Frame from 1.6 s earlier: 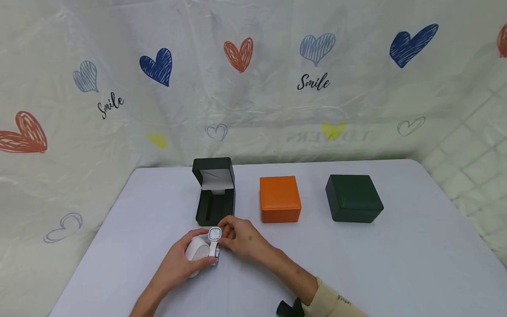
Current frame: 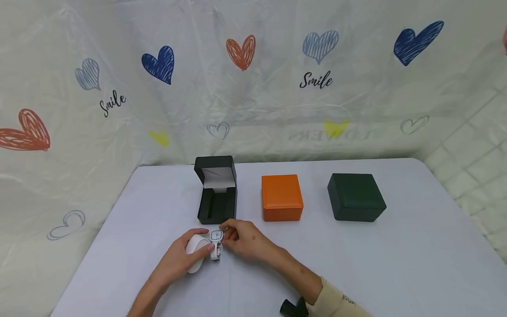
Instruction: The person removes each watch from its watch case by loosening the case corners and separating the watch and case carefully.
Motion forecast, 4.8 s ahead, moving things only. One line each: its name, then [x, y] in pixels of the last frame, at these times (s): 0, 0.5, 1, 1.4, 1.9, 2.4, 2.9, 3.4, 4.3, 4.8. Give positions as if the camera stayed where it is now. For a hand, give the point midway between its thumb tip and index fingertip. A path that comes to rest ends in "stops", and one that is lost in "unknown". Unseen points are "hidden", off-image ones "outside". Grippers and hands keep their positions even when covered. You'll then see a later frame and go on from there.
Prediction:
white watch cushion: [197, 251] [198, 240] [203, 229] [207, 225] [210, 222] [213, 218] [217, 211] [218, 207] [217, 201] [216, 201]
left hand: [218, 240] [205, 219] [206, 213] [213, 211] [215, 209] [215, 208] [216, 208] [219, 208] [218, 202] [218, 201]
right hand: [228, 240] [227, 232] [221, 225] [222, 222] [224, 223] [228, 218] [232, 212] [232, 208] [229, 203] [230, 203]

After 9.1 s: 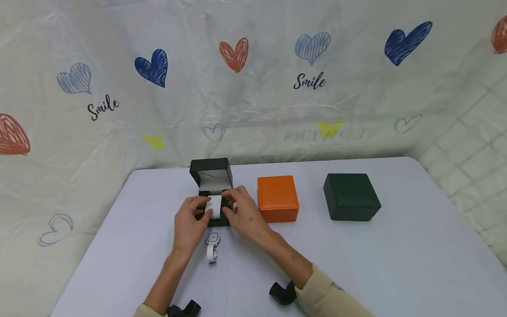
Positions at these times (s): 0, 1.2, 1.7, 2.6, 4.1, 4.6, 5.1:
orange watch box: [278, 199] [278, 199] [278, 199] [278, 198] [277, 196] [277, 194] [277, 189]
left hand: [217, 206] [255, 206] [265, 208] [268, 206] [271, 208] stops
right hand: [228, 203] [283, 186] [293, 189] [291, 193] [296, 182] [295, 175] [295, 167]

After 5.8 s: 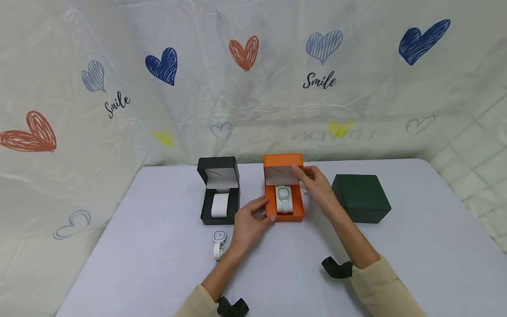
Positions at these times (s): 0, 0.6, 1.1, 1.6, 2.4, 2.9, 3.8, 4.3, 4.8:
left hand: [278, 209] [278, 209] [277, 208] [278, 207] [278, 208] [278, 207] [285, 196] [288, 199] [291, 201]
right hand: [304, 168] [303, 183] [292, 196] [289, 199] [290, 198] [292, 194] [290, 203] [292, 206] [296, 209]

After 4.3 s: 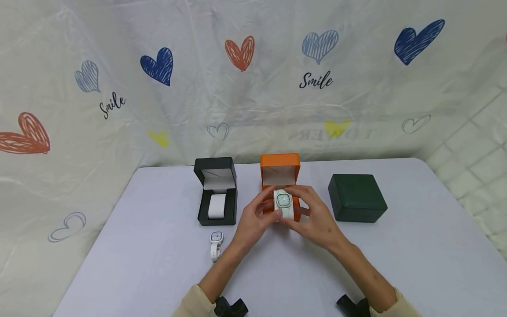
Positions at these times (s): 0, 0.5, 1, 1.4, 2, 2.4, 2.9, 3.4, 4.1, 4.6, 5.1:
pale green wristwatch: [285, 203] [287, 205] [288, 208] [288, 209] [288, 209] [288, 209] [290, 211] [291, 213] [293, 212] [295, 214] [298, 211]
white watch cushion: [280, 205] [282, 209] [281, 209] [280, 210] [280, 212] [280, 213] [283, 215] [283, 216] [283, 218] [285, 220] [278, 217]
left hand: [286, 199] [289, 202] [287, 204] [286, 205] [285, 206] [284, 207] [287, 208] [287, 209] [288, 210] [289, 211] [283, 210]
right hand: [289, 206] [294, 209] [294, 211] [294, 212] [294, 213] [293, 214] [297, 216] [299, 217] [299, 216] [302, 210] [307, 207]

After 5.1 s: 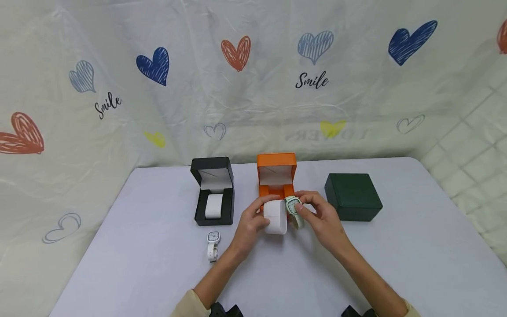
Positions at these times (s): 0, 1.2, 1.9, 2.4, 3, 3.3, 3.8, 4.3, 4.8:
pale green wristwatch: [295, 210] [288, 216] [288, 217] [287, 221] [286, 227] [286, 233] [285, 241] [284, 245] [283, 245]
white watch cushion: [275, 217] [270, 227] [272, 230] [271, 234] [271, 241] [271, 245] [271, 252] stops
left hand: [279, 210] [292, 216] [295, 219] [293, 221] [293, 228] [293, 232] [291, 238] [291, 243] [290, 244]
right hand: [303, 206] [297, 211] [298, 212] [296, 217] [296, 223] [296, 228] [295, 234] [294, 239] [293, 240]

